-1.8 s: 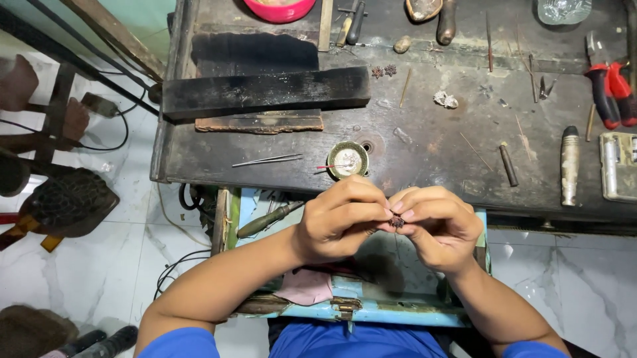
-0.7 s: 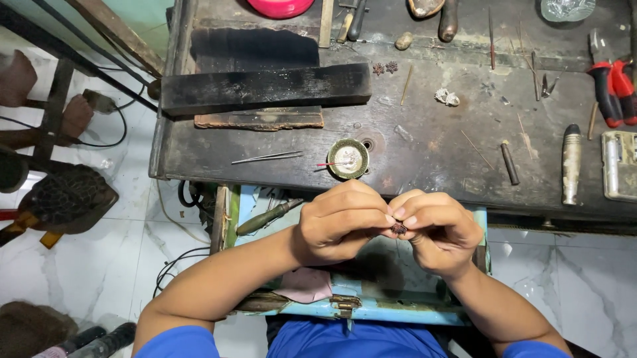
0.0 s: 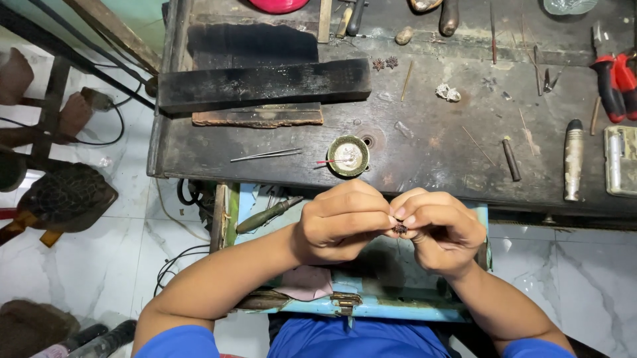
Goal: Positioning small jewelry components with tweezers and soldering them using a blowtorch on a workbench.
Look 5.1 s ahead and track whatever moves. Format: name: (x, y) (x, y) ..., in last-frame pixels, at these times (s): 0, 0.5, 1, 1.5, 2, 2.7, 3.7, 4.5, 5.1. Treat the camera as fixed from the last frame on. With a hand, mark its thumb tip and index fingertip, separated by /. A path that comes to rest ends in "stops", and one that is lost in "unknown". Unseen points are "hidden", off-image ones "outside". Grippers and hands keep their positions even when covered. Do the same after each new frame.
dark copper filigree jewelry piece: (400, 228) (399, 227) (397, 216) (397, 211) (396, 210) (398, 215) (400, 230) (398, 221) (394, 212)
left hand: (395, 222)/(392, 228) (394, 220)/(392, 228) (393, 216)/(389, 210) (395, 216)/(388, 209) (393, 212)/(388, 203) (396, 219)/(394, 212) (399, 225)/(396, 232) (398, 218)/(397, 221) (393, 218)/(387, 201)
right hand: (397, 227)/(406, 224) (397, 227)/(404, 224) (408, 219)/(422, 203) (406, 216)/(428, 192) (404, 217)/(414, 204) (401, 222)/(411, 210) (395, 220)/(405, 228) (397, 216)/(406, 218) (406, 215)/(425, 197)

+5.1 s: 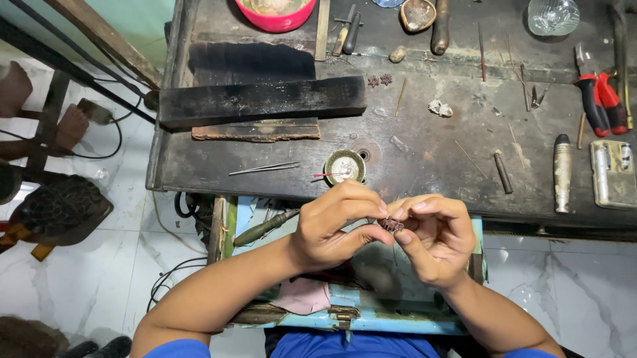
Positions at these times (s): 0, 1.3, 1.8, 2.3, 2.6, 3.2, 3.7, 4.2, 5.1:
left hand: (390, 231)/(384, 214) (389, 230)/(385, 219) (393, 233)/(388, 223) (395, 236)/(388, 235) (394, 235)/(387, 235) (390, 229)/(382, 219) (391, 230)/(385, 217) (391, 231)/(384, 220) (392, 234)/(383, 224)
right hand: (402, 228)/(421, 209) (403, 229)/(404, 218) (398, 235)/(406, 224) (396, 237)/(400, 231) (397, 236)/(400, 232) (405, 228)/(420, 209) (403, 232)/(415, 216) (401, 234)/(410, 221) (405, 234)/(408, 224)

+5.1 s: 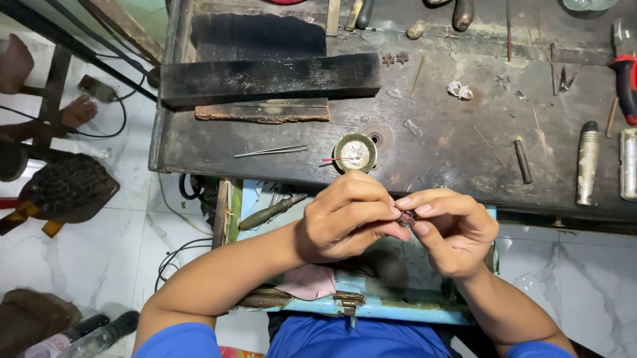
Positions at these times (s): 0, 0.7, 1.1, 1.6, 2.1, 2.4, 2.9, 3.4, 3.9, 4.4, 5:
dark copper filigree jewelry piece: (406, 219) (407, 221) (407, 220) (408, 216) (406, 216) (407, 214) (410, 213) (407, 212) (407, 210) (413, 203) (425, 166)
left hand: (406, 226)/(398, 215) (407, 226)/(398, 215) (407, 225)/(397, 214) (405, 221)/(400, 218) (404, 217)/(400, 219) (405, 221)/(399, 213) (394, 212)/(393, 212) (392, 210)/(390, 210) (393, 212)/(391, 212) (342, 141)/(338, 123) (330, 162)/(330, 159)
right hand: (418, 224)/(422, 214) (418, 228)/(418, 218) (417, 226)/(420, 216) (415, 225)/(417, 217) (413, 221)/(415, 214) (416, 219)/(415, 212) (406, 226)/(428, 215) (407, 224)/(439, 203) (405, 225)/(434, 206) (422, 212)/(425, 199) (434, 171)/(440, 162)

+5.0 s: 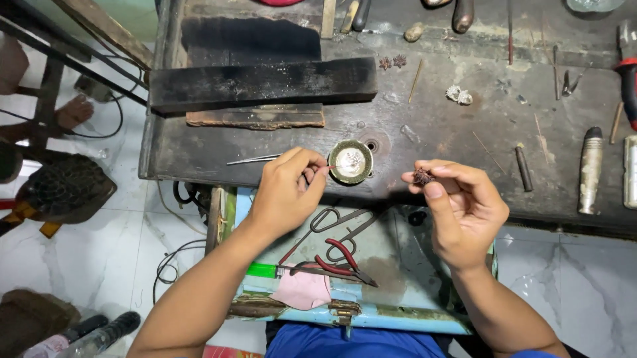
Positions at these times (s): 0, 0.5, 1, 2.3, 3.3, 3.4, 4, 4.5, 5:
dark copper filigree jewelry piece: (422, 177) (415, 174) (414, 177) (422, 180) (411, 180) (411, 181) (411, 182) (411, 182) (404, 198)
thin red-handled applicator stick: (335, 166) (334, 167) (339, 168) (340, 171) (339, 172) (339, 172) (344, 172) (343, 171) (358, 216)
left hand: (324, 170)/(325, 167) (328, 172)/(326, 175) (335, 172)/(333, 176) (335, 177)/(327, 181) (334, 174)/(329, 178) (335, 173)/(329, 177) (337, 174)/(328, 182) (336, 173)/(330, 179) (348, 219)/(344, 220)
right hand: (431, 183)/(437, 173) (422, 181)/(429, 172) (421, 186)/(427, 175) (423, 190)/(436, 179) (413, 191)/(424, 179) (413, 192)/(424, 179) (413, 193)/(424, 181) (412, 193)/(421, 181) (400, 211)/(412, 195)

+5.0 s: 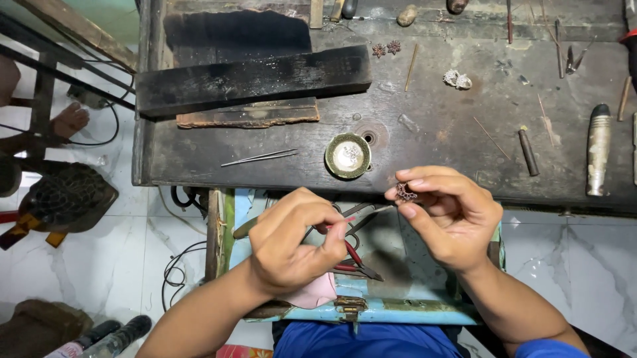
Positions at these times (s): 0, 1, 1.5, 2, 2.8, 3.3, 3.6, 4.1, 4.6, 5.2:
dark copper filigree jewelry piece: (405, 192) (396, 204) (395, 203) (395, 202) (395, 202) (397, 202) (405, 194) (426, 169) (426, 169) (421, 171)
thin red-handled applicator stick: (352, 219) (365, 215) (363, 215) (364, 215) (363, 216) (338, 178) (333, 159) (335, 160) (337, 167) (343, 163)
left hand: (346, 218)/(342, 219) (348, 219)/(343, 219) (347, 219)/(344, 219) (348, 220)/(345, 219) (348, 221)/(345, 221) (323, 184)/(325, 184) (319, 160)/(324, 156) (318, 162)/(324, 155) (324, 172)/(325, 175) (331, 169)/(330, 168)
right hand: (402, 205)/(413, 188) (394, 219)/(405, 196) (395, 217)/(405, 195) (394, 218)/(404, 194) (394, 218)/(403, 194) (399, 215)/(405, 193) (407, 206)/(414, 185) (424, 181)/(439, 163) stops

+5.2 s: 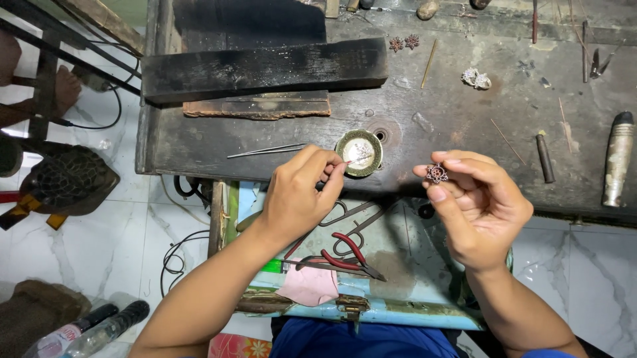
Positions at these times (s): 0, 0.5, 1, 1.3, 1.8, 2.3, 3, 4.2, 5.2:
dark copper filigree jewelry piece: (436, 174) (435, 188) (437, 200) (428, 205) (419, 213) (413, 214) (411, 213) (411, 213) (430, 196)
thin red-handled applicator stick: (353, 161) (352, 170) (347, 186) (357, 200) (368, 222) (371, 219) (373, 218) (373, 217) (343, 167)
left hand: (341, 167)/(340, 166) (335, 173)/(335, 178) (330, 187)/(328, 187) (333, 205)/(330, 203) (346, 226)/(342, 219) (351, 226)/(347, 216) (351, 225)/(349, 215) (349, 223)/(349, 213) (328, 170)/(329, 175)
right hand: (434, 187)/(451, 169) (439, 202)/(450, 182) (446, 211)/(460, 197) (443, 212)/(453, 198) (435, 218)/(447, 199) (428, 218)/(439, 200) (426, 217)/(436, 199) (424, 217)/(439, 205) (446, 207)/(448, 190)

